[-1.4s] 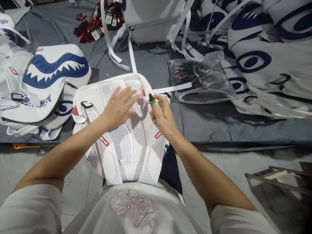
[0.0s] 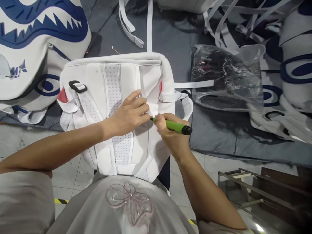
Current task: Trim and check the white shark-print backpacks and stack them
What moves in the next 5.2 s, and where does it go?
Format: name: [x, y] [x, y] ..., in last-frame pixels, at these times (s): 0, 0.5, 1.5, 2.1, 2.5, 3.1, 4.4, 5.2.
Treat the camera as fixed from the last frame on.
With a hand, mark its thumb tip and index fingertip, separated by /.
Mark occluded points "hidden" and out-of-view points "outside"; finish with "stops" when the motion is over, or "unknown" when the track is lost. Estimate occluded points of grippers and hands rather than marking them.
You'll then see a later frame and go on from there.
green thread trimmer pen: [173, 125] [172, 128] [174, 177] [174, 152] [172, 139] [162, 132] [159, 133] [148, 131]
white shark-print backpack: [119, 117] [123, 124] [160, 176] [157, 150] [149, 146] [146, 142] [147, 143] [160, 152]
left hand: [142, 115]/[144, 121] [143, 114]/[141, 110] [154, 120]/[187, 80] [148, 119]/[176, 91] [149, 116]/[174, 91] [153, 117]/[177, 88] [152, 117]/[174, 90] [125, 119]/[149, 84]
right hand: [158, 116]/[157, 125] [158, 121]/[155, 127] [154, 160]/[156, 152] [160, 150]/[160, 130] [159, 140]/[156, 129] [153, 132]/[149, 128] [154, 132]/[150, 131] [141, 131]/[137, 123]

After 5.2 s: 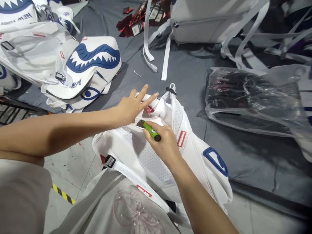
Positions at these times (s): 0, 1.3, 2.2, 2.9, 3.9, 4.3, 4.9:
green thread trimmer pen: [151, 131] [159, 137] [142, 125] [142, 125] [229, 113] hidden hidden
white shark-print backpack: [161, 155] [166, 151] [159, 149] [160, 149] [151, 146] stops
left hand: [135, 120]/[156, 95] [127, 114]/[150, 92] [130, 117]/[151, 91] [128, 114]/[151, 91] [128, 110]/[147, 93] stops
right hand: [145, 129]/[142, 123] [153, 135]/[153, 123] [136, 124]/[134, 120] [137, 124]/[134, 118] [228, 119]/[226, 109] [213, 122]/[223, 108] [217, 129]/[209, 127]

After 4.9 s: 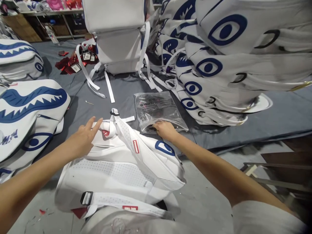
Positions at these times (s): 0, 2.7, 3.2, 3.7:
white shark-print backpack: [119, 168] outside outside outside
white shark-print backpack: [29, 122] [29, 122] [29, 122] [38, 124]
left hand: [89, 142]/[100, 121] outside [74, 101]/[62, 84] [34, 136]/[33, 130]

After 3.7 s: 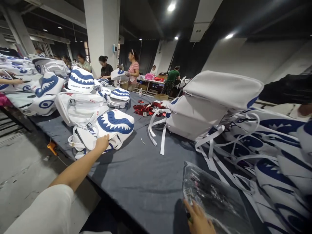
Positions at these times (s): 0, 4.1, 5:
green thread trimmer pen: [188, 214] outside outside
white shark-print backpack: [106, 130] [134, 205] [131, 191]
left hand: [109, 140]/[109, 136] [159, 173]/[153, 163] [156, 202]/[156, 199]
right hand: [195, 218]/[184, 201] outside [172, 212]/[171, 215]

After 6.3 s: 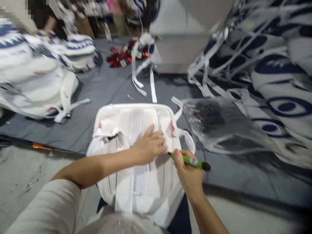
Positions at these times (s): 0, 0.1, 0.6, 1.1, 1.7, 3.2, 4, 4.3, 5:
green thread trimmer pen: [191, 162] [186, 158] [185, 153] [192, 173] [212, 231] [172, 198] [161, 148] [173, 179] [164, 164]
white shark-print backpack: [139, 159] [137, 158] [138, 150] [138, 150] [131, 193] [165, 193] [155, 184] [158, 185] [153, 180]
left hand: [161, 147]/[160, 147] [160, 147]/[159, 146] [161, 148]/[161, 145] [160, 149]/[160, 146] [157, 183]/[148, 168] [149, 152]/[159, 130] [147, 146]/[159, 124] [150, 148]/[157, 125] [150, 146]/[155, 126]

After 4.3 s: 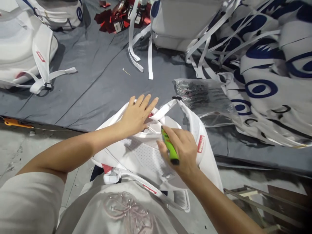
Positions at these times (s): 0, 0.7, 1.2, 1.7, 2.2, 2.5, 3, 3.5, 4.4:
green thread trimmer pen: [170, 146] [160, 135] [158, 136] [156, 136] [150, 137] [152, 137] [148, 136] [155, 139] [142, 132]
white shark-print backpack: [154, 153] [148, 150] [147, 150] [150, 149] [151, 153] [151, 154] [147, 154] [163, 158] [161, 148]
left hand: [147, 123]/[157, 99] [147, 121]/[155, 101] [147, 121]/[155, 102] [147, 121]/[155, 102] [145, 120]/[154, 102] [140, 123]/[152, 102] [131, 122]/[142, 98] [128, 122]/[140, 94] [126, 118]/[140, 96]
right hand: [158, 136]/[160, 126] [155, 136]/[150, 131] [152, 136]/[149, 132] [152, 135]/[149, 131] [149, 136]/[147, 134] [151, 136]/[150, 137] [147, 136]/[147, 135] [153, 136]/[150, 135] [138, 131]/[135, 126]

